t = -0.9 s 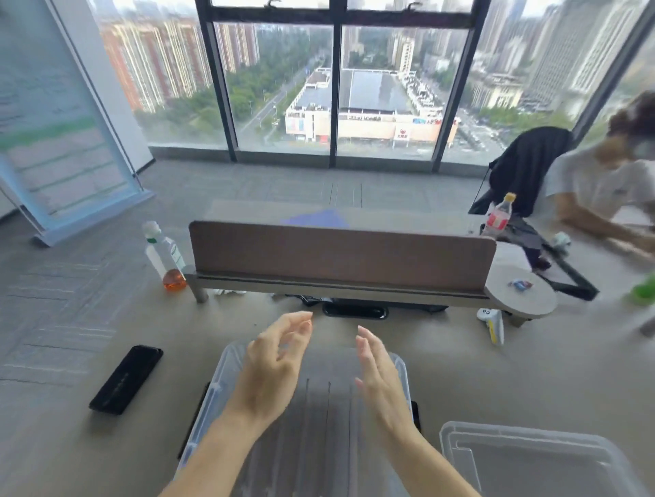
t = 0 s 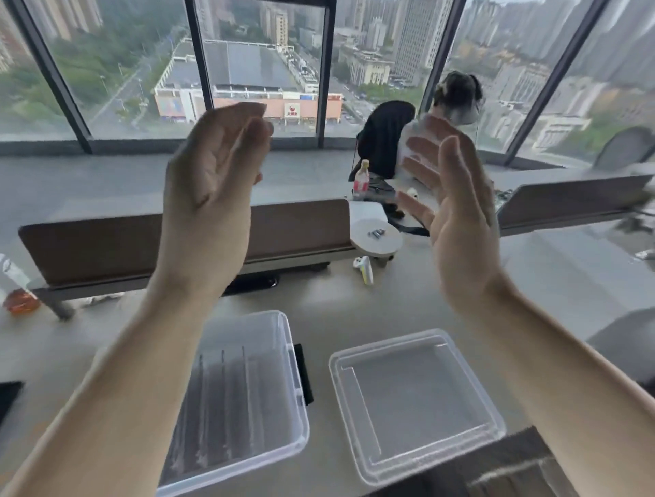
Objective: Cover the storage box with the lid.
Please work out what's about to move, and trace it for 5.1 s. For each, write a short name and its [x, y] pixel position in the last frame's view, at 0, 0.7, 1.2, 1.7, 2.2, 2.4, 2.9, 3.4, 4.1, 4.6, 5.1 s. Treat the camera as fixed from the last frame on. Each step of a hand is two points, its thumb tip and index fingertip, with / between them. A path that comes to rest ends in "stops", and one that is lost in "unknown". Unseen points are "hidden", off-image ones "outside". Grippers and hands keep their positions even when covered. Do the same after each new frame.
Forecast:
clear plastic lid: [414, 403] [414, 403] [414, 403] [412, 395] [432, 282] [453, 200] [388, 188] [207, 236] [177, 314] [166, 355] [187, 399]
left hand: [255, 126]/[267, 117] [438, 279]/[432, 274] [378, 388]/[351, 386] [351, 400]/[332, 399] [342, 281]/[337, 271] [323, 185]/[318, 187] [197, 211]/[192, 210] [9, 311]/[21, 304] [36, 323]/[16, 300] outside [68, 400]/[62, 391]
right hand: [446, 145]/[424, 124] [549, 250]/[524, 240] [471, 355]/[472, 343] [459, 369]/[470, 360] [502, 275]/[500, 260] [536, 198]/[535, 183] [484, 166]/[473, 172] [339, 219]/[340, 228] [287, 276]/[302, 263] [280, 293]/[291, 289] [285, 360]/[289, 360]

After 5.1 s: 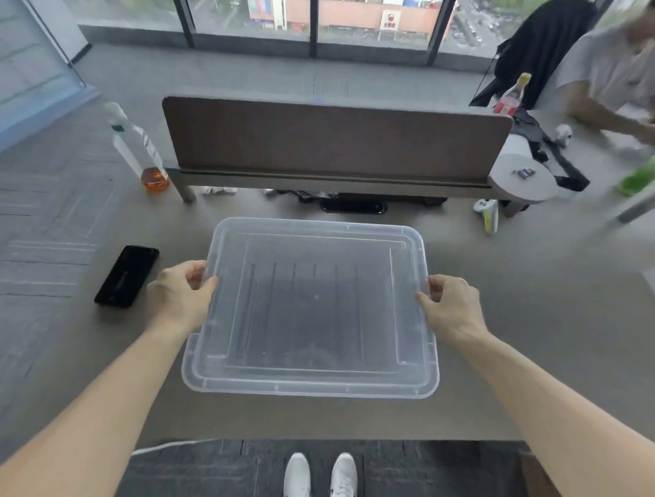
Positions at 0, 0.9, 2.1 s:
left hand: [214, 277]/[207, 267] [223, 279]/[219, 271] [207, 279]/[216, 294]
right hand: [419, 294]/[422, 295] [412, 292]/[413, 285] [425, 300]/[413, 316]

